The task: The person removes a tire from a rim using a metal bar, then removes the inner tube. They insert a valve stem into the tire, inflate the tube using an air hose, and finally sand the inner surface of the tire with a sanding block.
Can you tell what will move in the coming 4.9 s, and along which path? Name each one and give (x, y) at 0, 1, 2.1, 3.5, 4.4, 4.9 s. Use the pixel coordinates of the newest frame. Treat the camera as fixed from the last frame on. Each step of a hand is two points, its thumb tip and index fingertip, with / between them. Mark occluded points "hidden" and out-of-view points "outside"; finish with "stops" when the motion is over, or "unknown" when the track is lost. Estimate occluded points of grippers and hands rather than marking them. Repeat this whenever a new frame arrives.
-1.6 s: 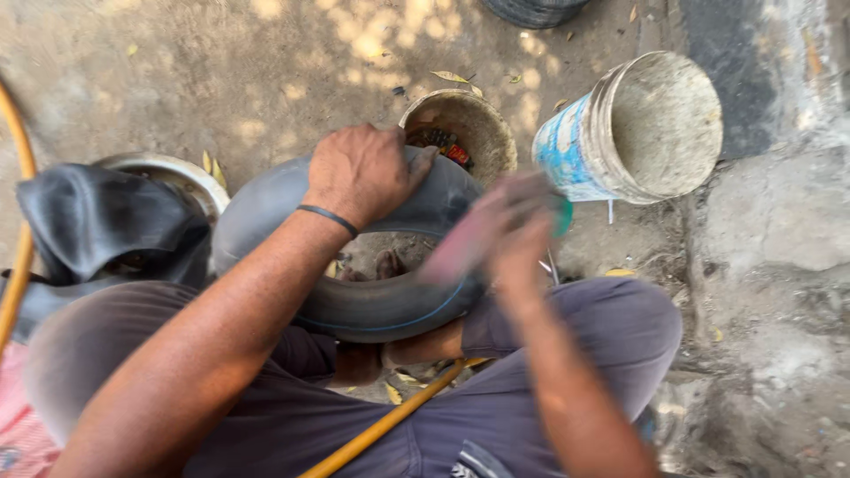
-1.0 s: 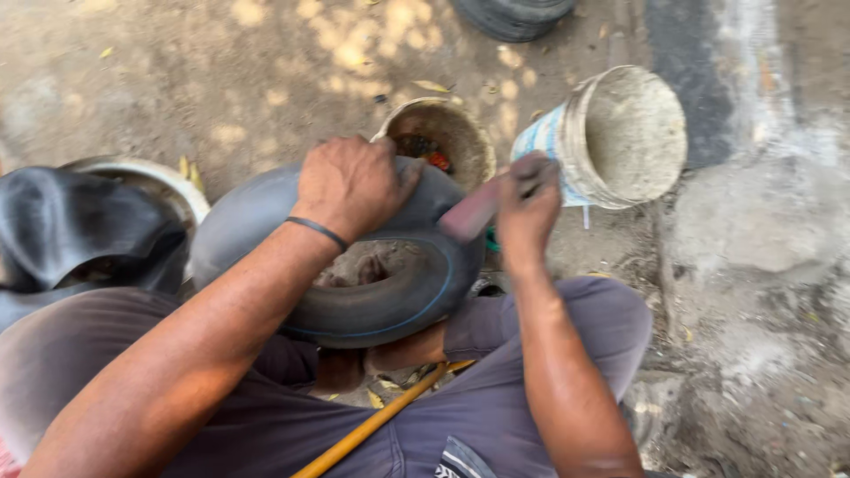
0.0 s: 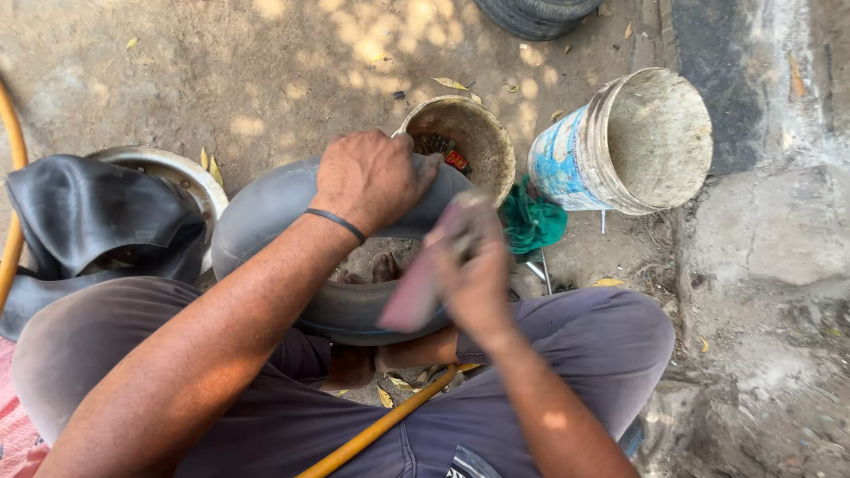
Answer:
reddish sanding block: (429, 266) (521, 200) (502, 205) (438, 250) (495, 200) (506, 208)
right hand: (452, 235)/(471, 205) (526, 173)/(534, 177) (514, 178)/(525, 176) (463, 217)/(484, 197) (510, 174)/(518, 166) (522, 174)/(531, 175)

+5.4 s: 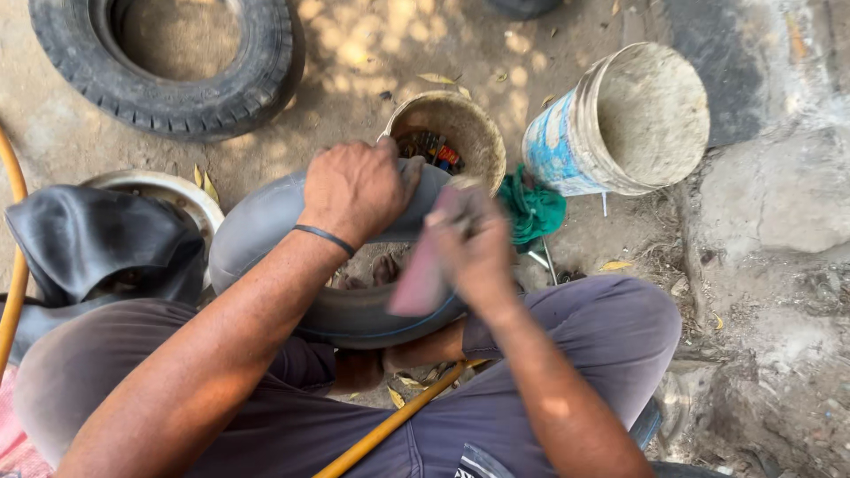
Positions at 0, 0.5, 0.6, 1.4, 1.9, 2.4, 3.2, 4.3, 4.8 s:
reddish sanding block: (428, 255) (455, 215) (498, 190) (510, 188) (467, 238) (431, 259) (438, 256) (428, 269) (457, 225)
left hand: (418, 161)/(379, 170) (413, 172)/(378, 170) (413, 173)/(377, 170) (409, 160)/(375, 170) (403, 151)/(369, 165) (408, 154)/(377, 167) (410, 159)/(377, 171) (409, 158)/(378, 169) (417, 167)/(389, 175)
right hand: (452, 213)/(462, 190) (474, 178)/(483, 174) (498, 162)/(510, 161) (522, 154)/(531, 164) (490, 189)/(498, 181) (454, 212)/(472, 213) (470, 201)/(473, 202) (449, 221)/(459, 207) (485, 178)/(495, 176)

